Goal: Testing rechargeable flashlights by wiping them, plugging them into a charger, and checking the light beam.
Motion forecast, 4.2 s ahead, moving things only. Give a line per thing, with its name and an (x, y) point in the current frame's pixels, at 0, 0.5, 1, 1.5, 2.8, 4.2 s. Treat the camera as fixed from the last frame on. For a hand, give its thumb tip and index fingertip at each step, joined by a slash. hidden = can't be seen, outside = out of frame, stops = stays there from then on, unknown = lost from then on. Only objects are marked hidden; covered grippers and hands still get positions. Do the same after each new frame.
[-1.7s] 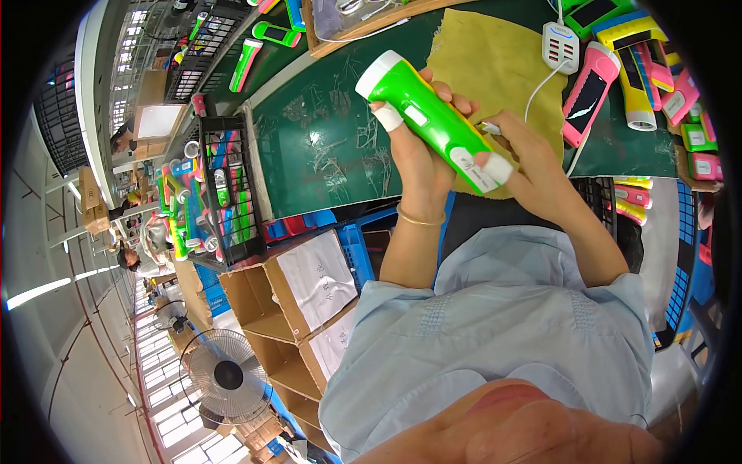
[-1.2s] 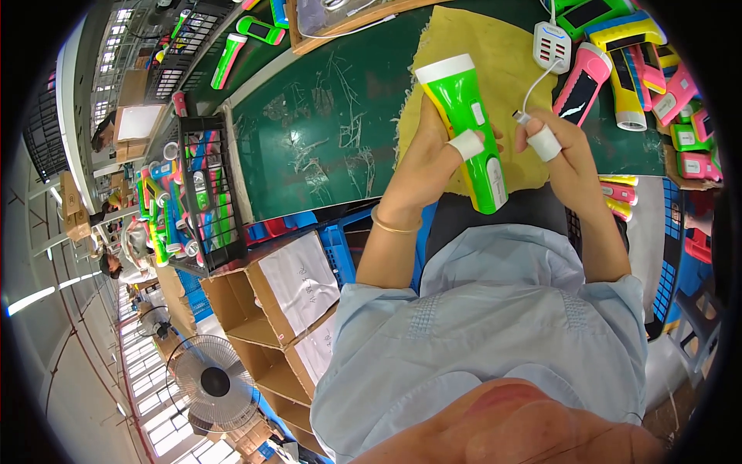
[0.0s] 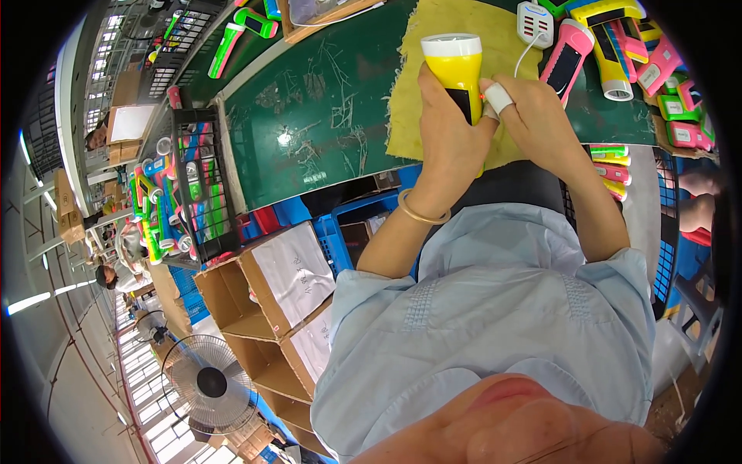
green and yellow flashlight: (460, 99) (405, 76) (453, 86) (412, 70) hidden (479, 170)
white charging cable: (518, 63) (570, 69) (518, 62) (496, 66) (484, 104) (521, 61)
left hand: (491, 111)/(434, 63) (425, 56)/(395, 53) (357, 52)/(440, 40) (338, 49)/(397, 34) (658, 94)/(629, 77) (482, 193)/(509, 186)
right hand: (497, 99)/(486, 92) (583, 124)/(553, 106) (472, 104)/(460, 85) (434, 98)/(440, 77) (426, 157)/(430, 140) (482, 84)/(456, 102)

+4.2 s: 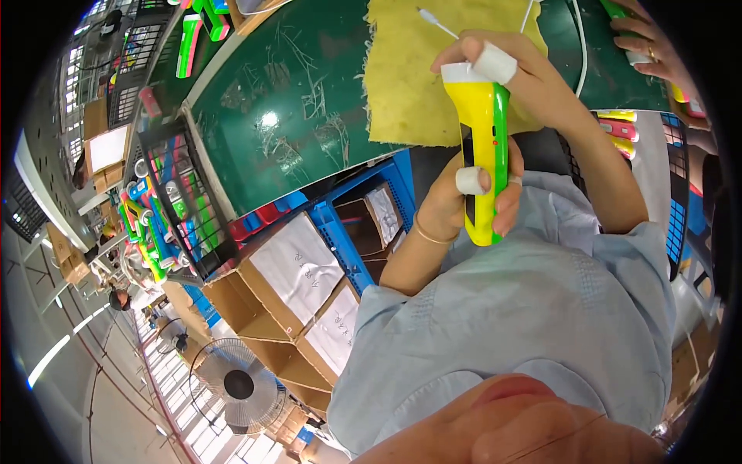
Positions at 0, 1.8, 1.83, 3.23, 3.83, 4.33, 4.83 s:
green and yellow flashlight: (482, 153) (361, 88) (366, 82) hidden hidden hidden hidden
white charging cable: (525, 19) (517, 27) (517, 31) (553, 18) (553, 18) (521, 51) (514, 23)
pink flashlight with green back: (212, 20) (212, 20) (212, 20) (202, 22) (492, 92) (405, 41) (409, 16)
left hand: (488, 182)/(518, 165) (297, 82)/(357, 34) (302, 78)/(364, 33) (223, 28)/(200, 37) (474, 135)/(451, 89) (404, 8)/(417, 7) (408, 0)/outside
right hand: (477, 49)/(446, 70) (486, 88)/(480, 80) (476, 96)/(470, 81) (611, 9)/outside (469, 99)/(459, 76) (494, 102)/(479, 94) (495, 62)/(478, 49)

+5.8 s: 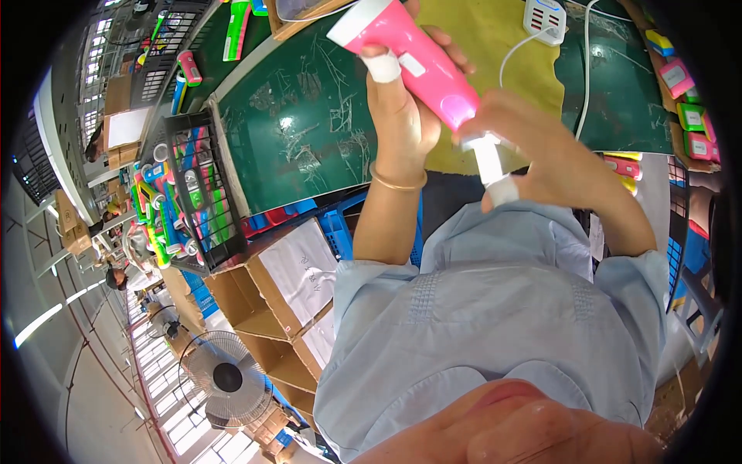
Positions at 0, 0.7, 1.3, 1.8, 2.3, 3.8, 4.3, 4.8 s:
white charging cable: (504, 61) (520, 65) (503, 50) (497, 50) (523, 53) (530, 75) (516, 71) (514, 43)
pink flashlight with green back: (412, 65) (419, 91) (407, 106) (368, 94) (172, 164) hidden hidden hidden
green flashlight with pink back: (236, 30) (236, 30) (236, 30) (236, 30) (236, 30) (457, 75) (428, 49) (451, 86)
left hand: (373, 45)/(412, 17) (370, 69)/(420, 41) (462, 112)/(392, 49) (447, 96)/(387, 60) (163, 150)/(164, 147) (445, 36)/(469, 42) (444, 30)/(383, 6) (424, 39)/(445, 39)
right hand: (485, 186)/(479, 164) (498, 126)/(491, 116) (467, 90)/(455, 100) (449, 85)/(450, 89) (524, 66)/(501, 33) (518, 120)/(506, 108) (541, 89)/(523, 80) (489, 84)/(482, 74)

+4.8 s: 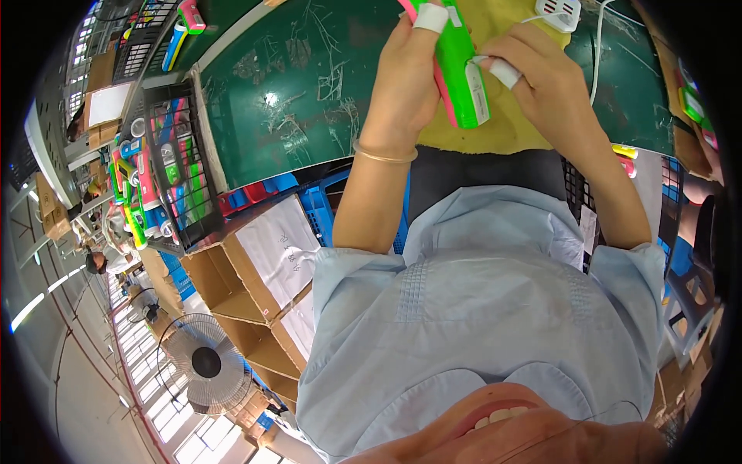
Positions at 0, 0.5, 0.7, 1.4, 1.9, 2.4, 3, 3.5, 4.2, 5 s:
white charging cable: (525, 21) (532, 73) (531, 58) (528, 43) (524, 21) (507, 27) (534, 45) (516, 30) (538, 58) (524, 51)
green flashlight with pink back: (454, 56) (419, 67) (410, 60) (443, 66) (452, 69) (422, 56) hidden hidden hidden hidden
blue and green flashlight: outside outside outside outside outside outside outside outside (453, 54) (488, 93)
left hand: (431, 5)/(451, 8) (357, 23)/outside (358, 29)/(427, 2) (461, 35)/(436, 8) (486, 64)/(438, 18) (459, 76)/(408, 31) (204, 27)/(202, 28) outside (456, 30)/(460, 35) (499, 64)/(499, 65)
right hand: (497, 57)/(491, 46) (486, 182)/(475, 169) (462, 178)/(455, 140) (521, 76)/(506, 84) (508, 52)/(492, 58) (464, 62)/(459, 60) (508, 71)/(479, 55) (492, 46)/(464, 33) (514, 96)/(497, 91) (538, 37)/(514, 17)

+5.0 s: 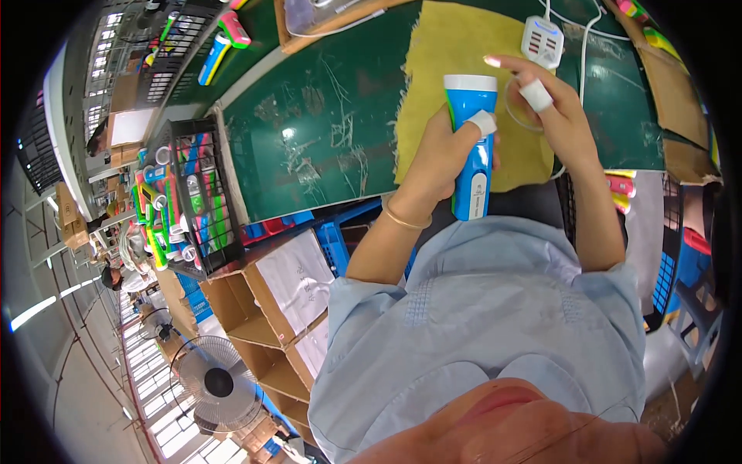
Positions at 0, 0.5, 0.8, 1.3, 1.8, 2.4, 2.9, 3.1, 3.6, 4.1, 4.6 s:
white charging cable: (508, 99) (497, 77) (490, 75) (508, 114) (519, 94) (522, 98) (508, 106) (501, 105) (499, 102) (512, 101) (513, 94)
blue and green flashlight: (473, 145) (482, 180) (484, 182) (461, 142) (465, 127) (473, 146) (427, 105) (429, 109) (423, 123) (409, 138) (427, 123)
left hand: (486, 114)/(488, 113) (507, 185)/(490, 156) (512, 190)/(503, 177) (486, 128)/(478, 114) (456, 81)/(477, 92) (472, 109)/(485, 108) (444, 62)/(366, 38) (433, 65)/(409, 56) (393, 85)/(436, 71) (333, 127)/(399, 83) (434, 100)/(428, 81)
right hand: (519, 83)/(498, 65) (473, 121)/(476, 120) (477, 122)/(472, 127) (507, 81)/(496, 83) (513, 150)/(496, 131) (535, 150)/(516, 121) (541, 130)/(526, 116) (528, 129)/(520, 123) (484, 188)/(479, 170) (452, 194)/(460, 152) (503, 133)/(497, 146)

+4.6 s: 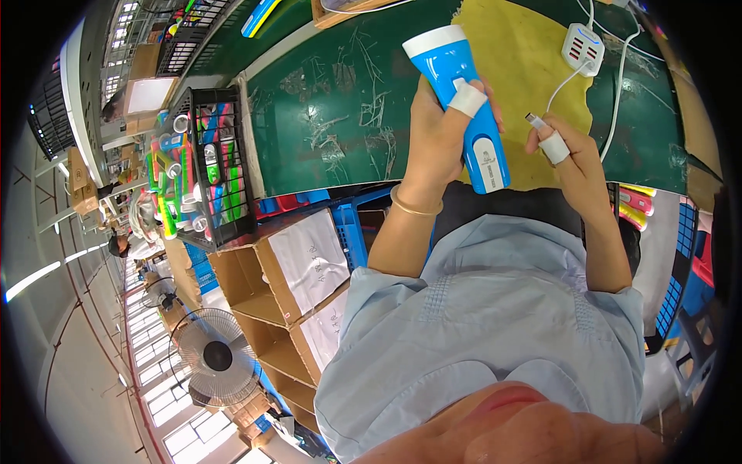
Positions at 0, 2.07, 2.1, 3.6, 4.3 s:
white charging cable: (554, 93) (552, 81) (553, 84) (550, 95) (564, 117)
blue and green flashlight: (466, 109) (461, 93) (463, 99) hidden hidden
blue and yellow flashlight: (260, 16) (260, 16) (260, 16) (260, 0) (478, 112)
left hand: (477, 86)/(469, 67) (361, 69)/(438, 39) (367, 60)/(451, 42) (292, 21)/(272, 29) (484, 74)/(496, 63)
right hand: (542, 131)/(532, 143) (497, 112)/(503, 88) (497, 113)/(499, 91) (495, 127)/(482, 112) (518, 154)/(506, 145)

